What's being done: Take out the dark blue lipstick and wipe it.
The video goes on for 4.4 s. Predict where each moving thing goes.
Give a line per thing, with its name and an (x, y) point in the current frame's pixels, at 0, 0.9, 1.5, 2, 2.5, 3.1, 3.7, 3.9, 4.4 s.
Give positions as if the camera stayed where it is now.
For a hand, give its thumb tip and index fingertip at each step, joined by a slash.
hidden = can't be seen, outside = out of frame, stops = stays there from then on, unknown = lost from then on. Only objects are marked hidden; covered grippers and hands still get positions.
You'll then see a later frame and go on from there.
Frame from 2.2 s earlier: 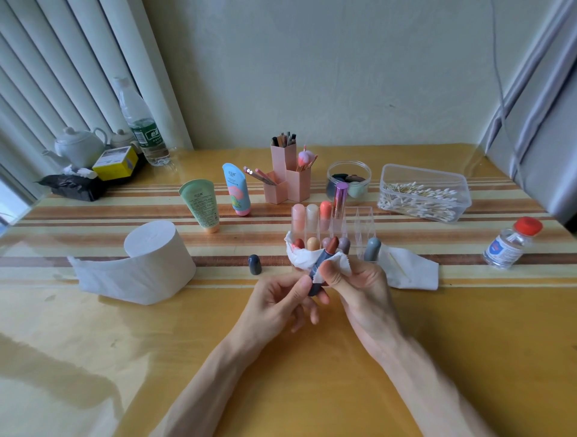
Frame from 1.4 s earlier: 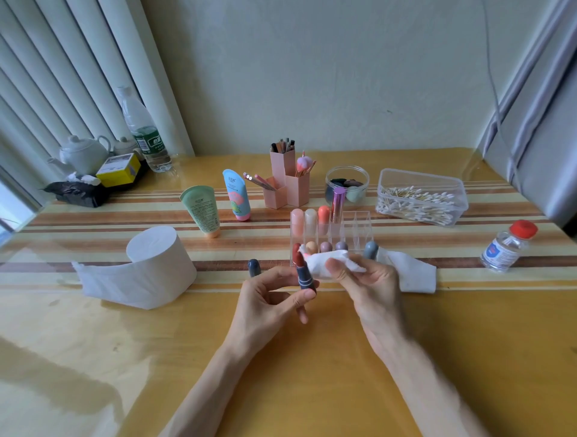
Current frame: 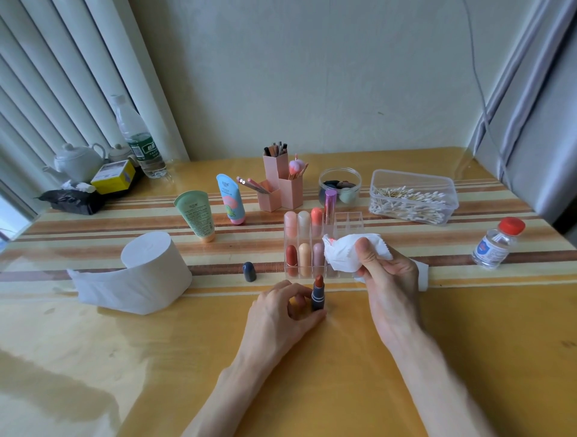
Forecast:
dark blue lipstick with red tip: (318, 295) (318, 295) (267, 265) (271, 253) stops
dark blue lipstick cap: (250, 271) (250, 271) (250, 271) hidden hidden (243, 276) (258, 282) (282, 278) (279, 280)
crumpled white tissue: (352, 251) (364, 247) (360, 248) (359, 248) (359, 248) (358, 248) (341, 252) (320, 275) (307, 293)
left hand: (327, 312)/(317, 296) (325, 325)/(310, 285) (276, 276)/(271, 268) (278, 260)/(272, 252) (278, 264)/(264, 244) (255, 277)/(248, 251) (263, 285)/(261, 272) (281, 282)/(287, 266) (287, 287)/(289, 274)
right hand: (362, 237)/(350, 242) (375, 235)/(366, 236) (374, 234)/(361, 237) (373, 231)/(359, 238) (371, 236)/(359, 240) (372, 235)/(358, 240) (354, 242)/(342, 250) (326, 266)/(316, 258) (304, 283)/(302, 274)

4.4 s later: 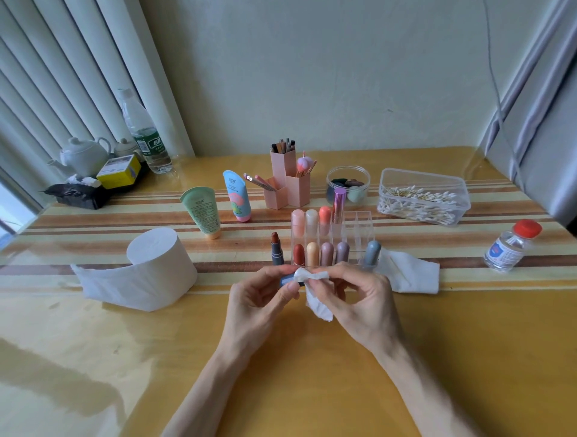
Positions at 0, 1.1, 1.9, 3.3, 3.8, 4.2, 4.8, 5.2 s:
dark blue lipstick cap: (288, 280) (285, 286) (291, 283) (295, 282) (289, 289) (292, 282) (311, 267) (312, 264)
crumpled white tissue: (316, 294) (307, 313) (297, 308) (300, 305) (296, 312) (300, 306) (317, 292) (316, 291)
left hand: (295, 287)/(296, 273) (288, 288)/(292, 278) (281, 280)/(292, 266) (287, 281)/(297, 277) (286, 278)/(292, 284) (281, 271)/(295, 277) (300, 257)/(304, 270) (307, 263)/(306, 269)
right hand: (312, 283)/(310, 274) (295, 295)/(294, 300) (300, 295)/(295, 288) (303, 288)/(299, 285) (297, 295)/(293, 287) (302, 288)/(298, 284) (319, 275)/(315, 270) (320, 273)/(315, 268)

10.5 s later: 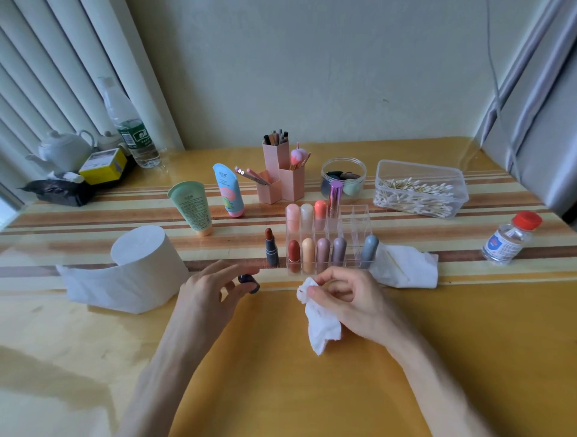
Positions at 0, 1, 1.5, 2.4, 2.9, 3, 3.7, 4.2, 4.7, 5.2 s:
dark blue lipstick with red tip: (271, 249) (272, 246) (283, 211) (302, 235) (310, 245) (312, 246) (311, 251) (313, 252) (314, 249) (310, 258)
dark blue lipstick cap: (249, 283) hidden hidden (247, 265) stops
cotton swab: hidden hidden hidden (330, 254) (325, 261) (324, 261) (320, 265) (321, 265) (321, 265) (320, 273)
left hand: (251, 286)/(258, 272) (284, 261)/(273, 250) (291, 230)/(283, 222) (305, 262)/(315, 273) (311, 272)/(321, 275) (313, 270)/(324, 274) (305, 268)/(316, 260) (306, 270)/(308, 258) (311, 271)/(309, 246) (314, 278)/(315, 256)
right hand: (310, 288)/(312, 291) (382, 251)/(389, 282) (386, 261)/(395, 264) (344, 259)/(335, 253) (330, 266)/(331, 261) (329, 267)/(330, 263) (326, 269)/(325, 264) (326, 269)/(324, 266) (327, 270)/(325, 266) (321, 276)/(318, 271)

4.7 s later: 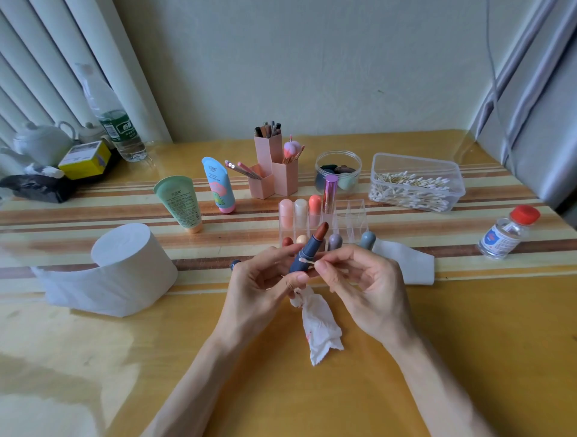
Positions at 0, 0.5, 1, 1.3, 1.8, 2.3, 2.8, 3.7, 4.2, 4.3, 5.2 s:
dark blue lipstick with red tip: (309, 250) (305, 258) (309, 252) (305, 248) (307, 247) (302, 247) (300, 246) (293, 243) (253, 231) (261, 236) (266, 238)
cotton swab: (316, 263) (315, 272) (317, 265) (316, 264) (316, 264) (316, 264) (320, 258) (330, 254) (345, 241) stops
left hand: (306, 270)/(303, 243) (309, 277)/(310, 254) (298, 267)/(304, 259) (298, 270)/(296, 257) (300, 269)/(310, 253) (299, 267)/(303, 250) (297, 263)/(307, 251) (290, 259)/(300, 249) (267, 242)/(259, 239) (273, 248)/(264, 241) (275, 251)/(268, 240)
right hand: (322, 269)/(320, 264) (316, 275)/(313, 270) (320, 271)/(320, 265) (320, 272)/(320, 267) (321, 270)/(321, 263) (321, 271)/(320, 265) (326, 266)/(326, 261) (333, 258)/(332, 256) (349, 246)/(349, 246) stops

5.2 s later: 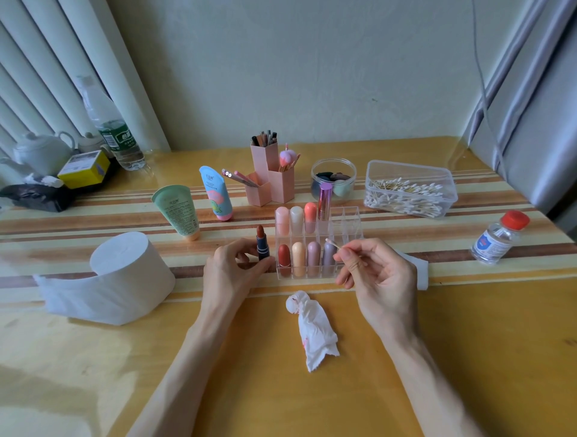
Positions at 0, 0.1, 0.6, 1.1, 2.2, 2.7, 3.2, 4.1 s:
dark blue lipstick cap: hidden hidden hidden (232, 276) (273, 277) (272, 279) (270, 281) (275, 284)
cotton swab: (339, 248) (339, 248) (338, 247) (331, 252) (312, 287) (300, 282) (299, 279) (306, 282)
left hand: (272, 258)/(265, 248) (273, 258)/(264, 247) (275, 263)/(259, 239) (252, 278)/(243, 270) (273, 283)/(275, 266) (279, 280)/(277, 268) (276, 280)/(275, 267) (283, 288)/(277, 273)
right hand: (343, 252)/(343, 252) (343, 253)/(343, 252) (342, 253)/(342, 253) (335, 257)/(335, 258) (303, 284)/(302, 284) (303, 280)/(304, 280) (302, 279)/(304, 281) (307, 280)/(307, 286)

